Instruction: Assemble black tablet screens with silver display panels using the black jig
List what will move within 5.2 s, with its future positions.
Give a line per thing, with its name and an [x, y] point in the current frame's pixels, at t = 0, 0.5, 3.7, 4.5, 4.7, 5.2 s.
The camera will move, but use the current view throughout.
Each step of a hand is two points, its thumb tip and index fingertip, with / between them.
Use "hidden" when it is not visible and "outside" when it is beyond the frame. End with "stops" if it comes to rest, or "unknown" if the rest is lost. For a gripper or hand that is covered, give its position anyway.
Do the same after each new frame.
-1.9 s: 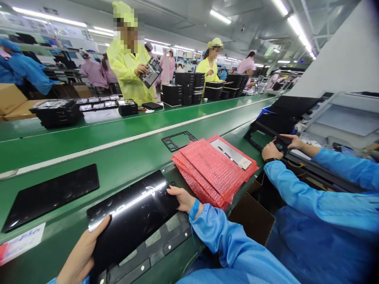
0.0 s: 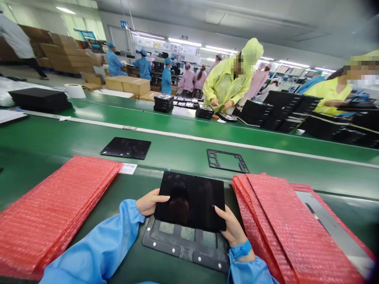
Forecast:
black tablet screen: [191, 200] [192, 203] [222, 181] [200, 218] [191, 218] [191, 219]
black plastic tablet frame: [227, 161] [227, 161] [171, 207] hidden hidden hidden
left hand: [170, 199]/[175, 194] [169, 200]/[175, 193] [155, 190]/[163, 193] [162, 190]/[176, 193] [167, 205]/[172, 193] [167, 211]/[166, 199]
right hand: [214, 206]/[210, 199] [214, 206]/[212, 195] [243, 218]/[243, 207] [232, 231]/[232, 214] [218, 229]/[223, 213] [215, 232]/[225, 216]

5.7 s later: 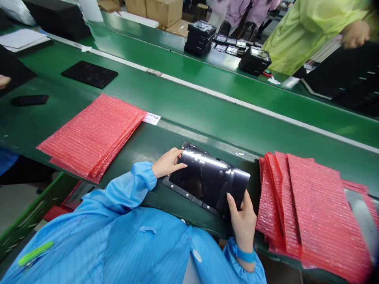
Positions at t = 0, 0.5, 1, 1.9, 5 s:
black tablet screen: [208, 178] [208, 177] [206, 177] [205, 177] [217, 110]
left hand: [187, 166]/[186, 156] [185, 166]/[184, 155] [185, 162]/[184, 155] [186, 171]/[185, 153] [238, 120]/[232, 115]
right hand: [229, 195]/[243, 185] [229, 194]/[241, 186] [224, 193]/[231, 180] [200, 176]/[210, 161] [344, 234]/[349, 227]

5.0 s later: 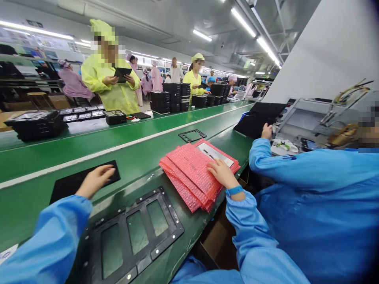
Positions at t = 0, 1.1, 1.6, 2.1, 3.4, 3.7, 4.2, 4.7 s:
black tablet screen: [83, 182] [49, 200] stops
red bubble wrap sleeve: [195, 167] [147, 205] outside outside hidden hidden hidden hidden
black tablet screen with silver back: hidden hidden [125, 201] [132, 199] [117, 225] [111, 234] [113, 224] [113, 230]
clear protective film: hidden hidden hidden hidden hidden hidden [118, 225] [127, 258]
left hand: [116, 169]/[114, 167] [136, 209]/[137, 197] unknown
right hand: [209, 169]/[209, 164] [176, 199]/[169, 180] [144, 200]/[142, 185] [148, 199]/[145, 186] [150, 196]/[138, 213] [144, 211]/[140, 208] [143, 208]/[142, 206] unknown

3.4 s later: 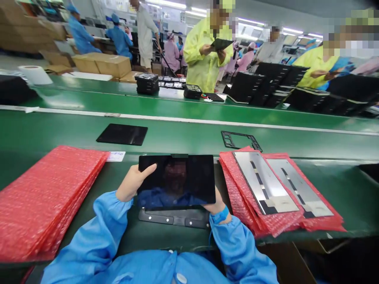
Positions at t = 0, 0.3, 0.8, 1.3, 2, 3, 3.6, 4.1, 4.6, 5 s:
black tablet screen with silver back: [176, 181] [171, 183] [173, 178] [172, 181] [170, 187] [174, 175] [177, 177] [182, 169] [175, 175] [178, 174]
clear protective film: hidden hidden [181, 183] [185, 214] [210, 203] hidden hidden hidden hidden hidden
black plastic tablet frame: [241, 141] [241, 141] [241, 141] [241, 141] [241, 141] [241, 141] [241, 141] [241, 141] [241, 141] [201, 137]
left hand: [158, 165]/[158, 166] [146, 158]/[149, 158] [170, 210]/[177, 208] [178, 270]/[192, 272] [187, 185]/[204, 160] [153, 147]/[154, 143] [166, 159]/[170, 147] [188, 171]/[186, 153] [179, 135]/[172, 132] [185, 136]/[178, 130]
right hand: [208, 178]/[191, 183] [197, 185]/[193, 180] [198, 183]/[195, 180] unknown

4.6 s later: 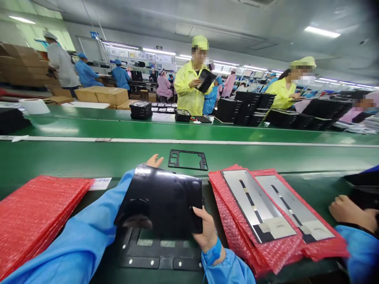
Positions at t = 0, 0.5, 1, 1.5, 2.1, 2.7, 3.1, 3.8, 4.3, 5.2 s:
black tablet screen with silver back: [161, 201] [165, 199] [170, 195] [185, 191] [202, 186] [155, 223] [158, 225] [161, 224] [161, 225] [165, 222]
black plastic tablet frame: [188, 160] [184, 160] [172, 178] [148, 216] [161, 223] hidden hidden hidden hidden hidden
right hand: [193, 209]/[192, 200] [196, 206]/[197, 193] [198, 204]/[200, 195] unknown

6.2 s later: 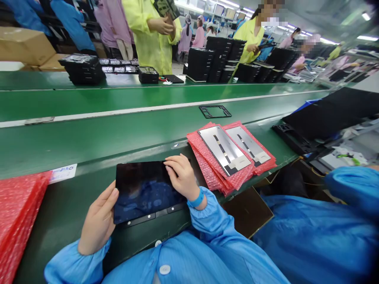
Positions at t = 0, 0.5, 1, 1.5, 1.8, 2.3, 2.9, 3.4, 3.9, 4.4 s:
black tablet screen with silver back: [149, 190] [135, 182] [134, 183] [123, 146] [123, 136] [106, 142] [58, 149] stops
black tablet screen with silver back: [224, 149] [224, 149] [224, 149] [224, 149] [226, 151] [218, 162] [204, 178] [155, 182] [152, 183] [156, 177]
left hand: [119, 189]/[119, 176] [101, 185]/[101, 172] [111, 186]/[117, 177] [121, 153]/[121, 151] [116, 133]/[117, 136] [106, 141]/[105, 137] [135, 186]/[131, 161] [122, 177]/[128, 168] [112, 164]/[115, 163] [164, 240]/[177, 237]
right hand: [171, 167]/[164, 164] [180, 192]/[177, 178] [185, 182]/[178, 173] [217, 170]/[218, 158] [240, 169]/[233, 165] unknown

